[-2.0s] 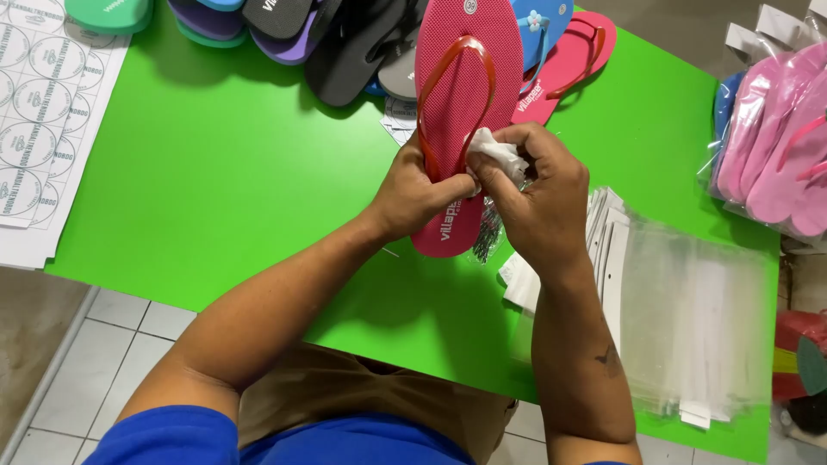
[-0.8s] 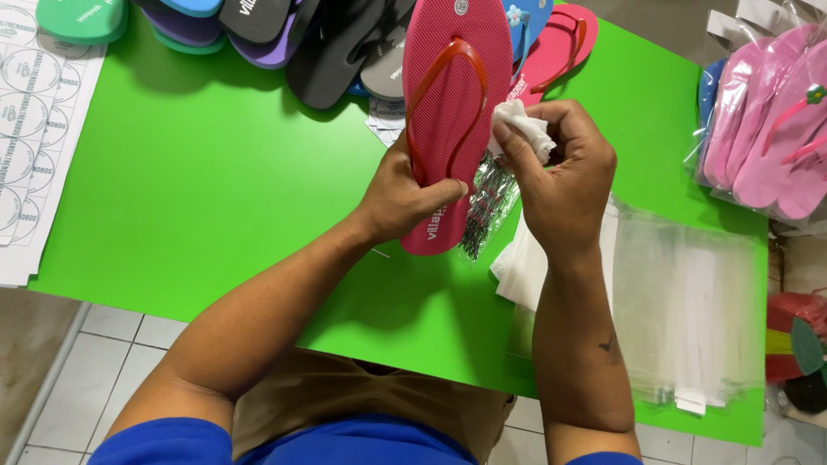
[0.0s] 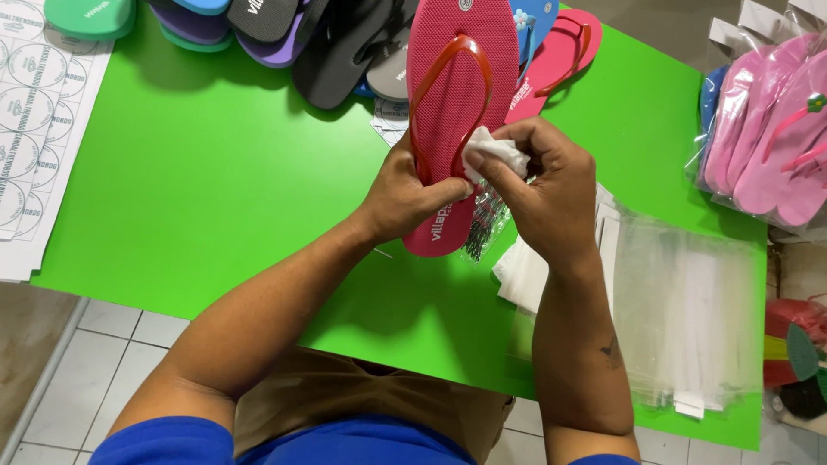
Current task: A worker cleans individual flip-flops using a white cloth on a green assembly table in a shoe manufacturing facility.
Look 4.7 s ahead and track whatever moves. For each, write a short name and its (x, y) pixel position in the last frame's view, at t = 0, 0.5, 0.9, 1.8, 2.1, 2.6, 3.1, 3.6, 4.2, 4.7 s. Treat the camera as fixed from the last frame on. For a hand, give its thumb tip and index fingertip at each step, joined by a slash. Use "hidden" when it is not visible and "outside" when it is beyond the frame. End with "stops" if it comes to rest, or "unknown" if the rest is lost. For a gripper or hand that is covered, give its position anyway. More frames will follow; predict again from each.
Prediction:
pink flip-flop with red straps: (455, 114) (428, 101) (428, 92) (403, 71) (412, 78) (381, 69) (383, 71) (386, 70) (402, 81) (394, 79)
crumpled white cloth: (496, 154) (533, 133) (481, 154) (417, 188) (415, 179) (404, 205) (423, 189) (417, 183) (442, 169) (433, 174)
left hand: (472, 177)/(472, 153) (387, 94)/(435, 94) (404, 100)/(437, 85) (364, 97)/(421, 98) (387, 102)/(435, 103) (341, 82)/(403, 74) (343, 87)/(407, 79) (349, 81)/(414, 83) (366, 85)/(425, 96) (354, 84)/(413, 88)
right hand: (465, 151)/(490, 143) (513, 133)/(523, 127) (457, 161)/(469, 146) (406, 184)/(404, 175) (414, 174)/(404, 164) (407, 207)/(392, 193) (415, 187)/(413, 177) (420, 182)/(408, 182) (447, 165)/(436, 166) (434, 172)/(426, 180)

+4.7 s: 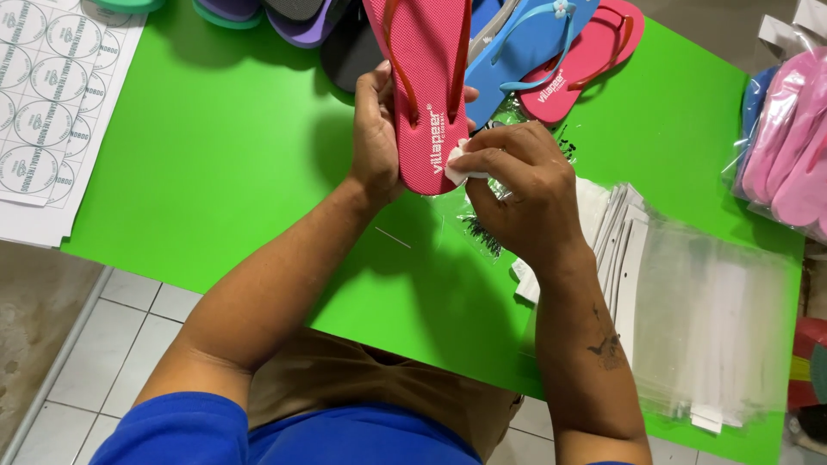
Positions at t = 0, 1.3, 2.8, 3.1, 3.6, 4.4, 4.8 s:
pink flip-flop with red straps: (428, 62) (461, 102) (486, 158) (471, 129) (435, 92) (340, 57) (374, 70)
crumpled white cloth: (463, 163) (593, 119) (611, 111) (569, 113) (491, 141) (454, 192) (467, 189)
left hand: (386, 66)/(447, 72) (477, 112)/(482, 103) (490, 143)/(499, 128) (474, 106)/(481, 100) (422, 60)/(430, 58) (306, 29)/(313, 24) (348, 31)/(354, 29)
right hand: (463, 161)/(455, 168) (588, 122)/(599, 108) (599, 114)/(603, 98) (562, 126)/(566, 100) (487, 150)/(485, 127) (436, 192)/(459, 187) (439, 198)/(466, 182)

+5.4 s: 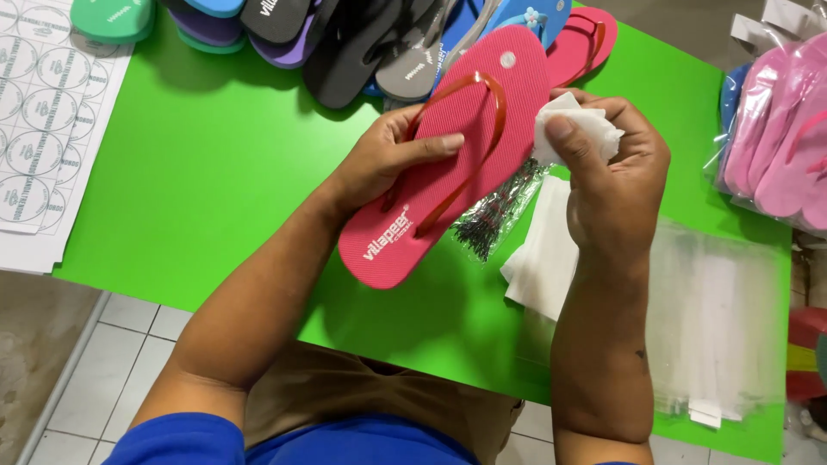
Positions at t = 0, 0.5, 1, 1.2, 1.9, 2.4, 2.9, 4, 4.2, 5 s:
pink flip-flop with red straps: (450, 155) (481, 95) (389, 54) (387, 88) (444, 131) (439, 128) (402, 100) (337, 78) (349, 85) (458, 152)
crumpled white cloth: (578, 130) (628, 117) (515, 143) (566, 124) (521, 124) (495, 134) (488, 149) (431, 182) (449, 172) (584, 116)
left hand: (458, 142)/(464, 130) (383, 101)/(438, 94) (383, 103)/(382, 68) (363, 82)/(373, 68) (435, 108)/(443, 96) (429, 105)/(441, 93) (380, 76)/(389, 67) (328, 63)/(320, 57) (340, 63)/(329, 55) (458, 139)/(465, 125)
right hand: (555, 125)/(572, 117) (617, 94)/(630, 112) (506, 126)/(518, 139) (559, 110)/(578, 120) (498, 118)/(505, 112) (486, 140)/(483, 125) (478, 155)/(472, 139) (406, 185)/(429, 178) (421, 176)/(448, 169) (568, 105)/(583, 102)

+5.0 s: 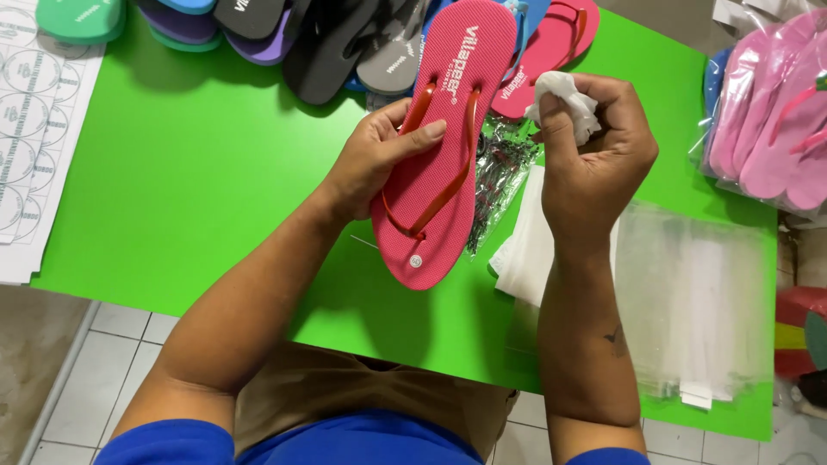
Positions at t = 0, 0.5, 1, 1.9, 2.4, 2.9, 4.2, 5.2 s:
pink flip-flop with red straps: (441, 145) (438, 142) (459, 176) (464, 213) (463, 222) (463, 187) (481, 127) (447, 255)
crumpled white cloth: (565, 103) (502, 126) (602, 99) (612, 101) (565, 130) (577, 105) (588, 164) (534, 182)
left hand: (440, 131)/(447, 117) (437, 127)/(447, 109) (446, 163)/(468, 109) (440, 207)/(482, 160) (444, 214)/(480, 175) (451, 176)/(476, 129) (455, 159)/(460, 130) (484, 212)/(494, 202)
right hand: (548, 93)/(563, 90) (488, 122)/(491, 108) (597, 97)/(599, 86) (618, 99)/(619, 96) (563, 127)/(555, 122) (575, 105)/(568, 94) (592, 166)/(590, 167) (540, 176)/(533, 176)

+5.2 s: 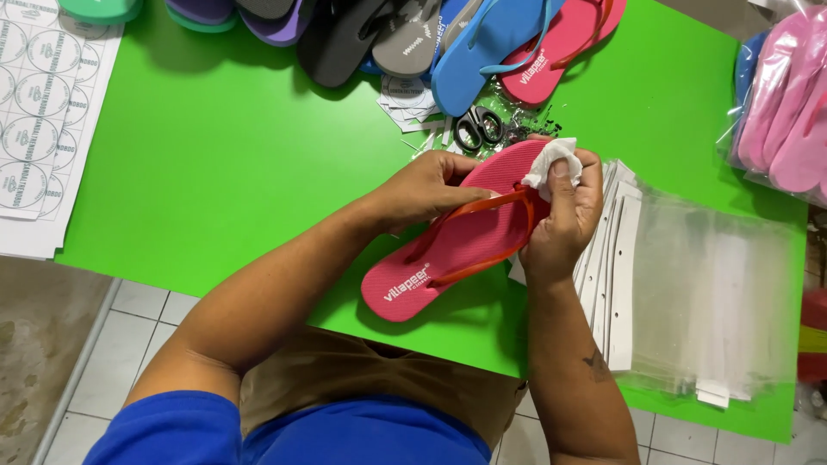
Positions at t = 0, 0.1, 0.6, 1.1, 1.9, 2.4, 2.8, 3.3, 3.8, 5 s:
pink flip-flop with red straps: (463, 235) (465, 237) (449, 207) (432, 235) stops
pink flip-flop with red straps: (569, 39) (569, 39) (569, 39) (569, 39) (569, 39) (595, 29) (616, 43) (583, 141) (518, 194) (498, 192)
crumpled white cloth: (553, 165) (551, 167) (577, 163) (557, 164) (596, 169) (605, 169) (618, 167) (637, 155) (583, 161) (565, 186)
left hand: (500, 197)/(511, 187) (502, 201)/(513, 188) (438, 132)/(447, 127) (384, 96)/(374, 90) (578, 89)/(581, 85) (597, 71)/(607, 34) (612, 15)/(596, 17) (584, 198)/(598, 191) (517, 145)/(525, 152) (523, 146)/(511, 144)
right hand: (560, 159)/(552, 159) (557, 161)/(549, 159) (587, 162)/(585, 159) (565, 161)/(562, 160) (607, 173)/(607, 162) (618, 169)/(614, 162) (630, 173)/(630, 163) (648, 159)/(641, 153) (592, 159)/(578, 160) (583, 179)/(565, 181)

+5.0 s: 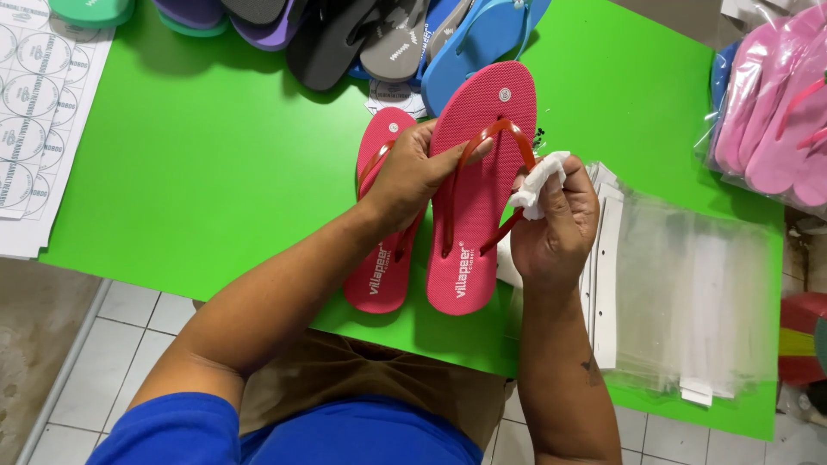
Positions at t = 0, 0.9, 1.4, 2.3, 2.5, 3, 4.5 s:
pink flip-flop with red straps: (476, 187) (473, 181) (473, 200) (452, 157) (443, 141) (446, 150) (459, 177)
crumpled white cloth: (540, 182) (576, 164) (550, 177) (508, 186) (517, 180) (489, 192) (514, 199)
left hand: (499, 142)/(488, 141) (487, 174)/(482, 133) (493, 190)/(498, 148) (471, 129)/(445, 120) (452, 118)/(449, 101) (458, 126)/(426, 81) (450, 95)/(476, 113)
right hand: (557, 175)/(541, 177) (588, 157)/(594, 155) (536, 164)/(542, 160) (502, 176)/(506, 175) (510, 171)/(519, 169) (465, 185)/(488, 191) (519, 192)/(496, 173)

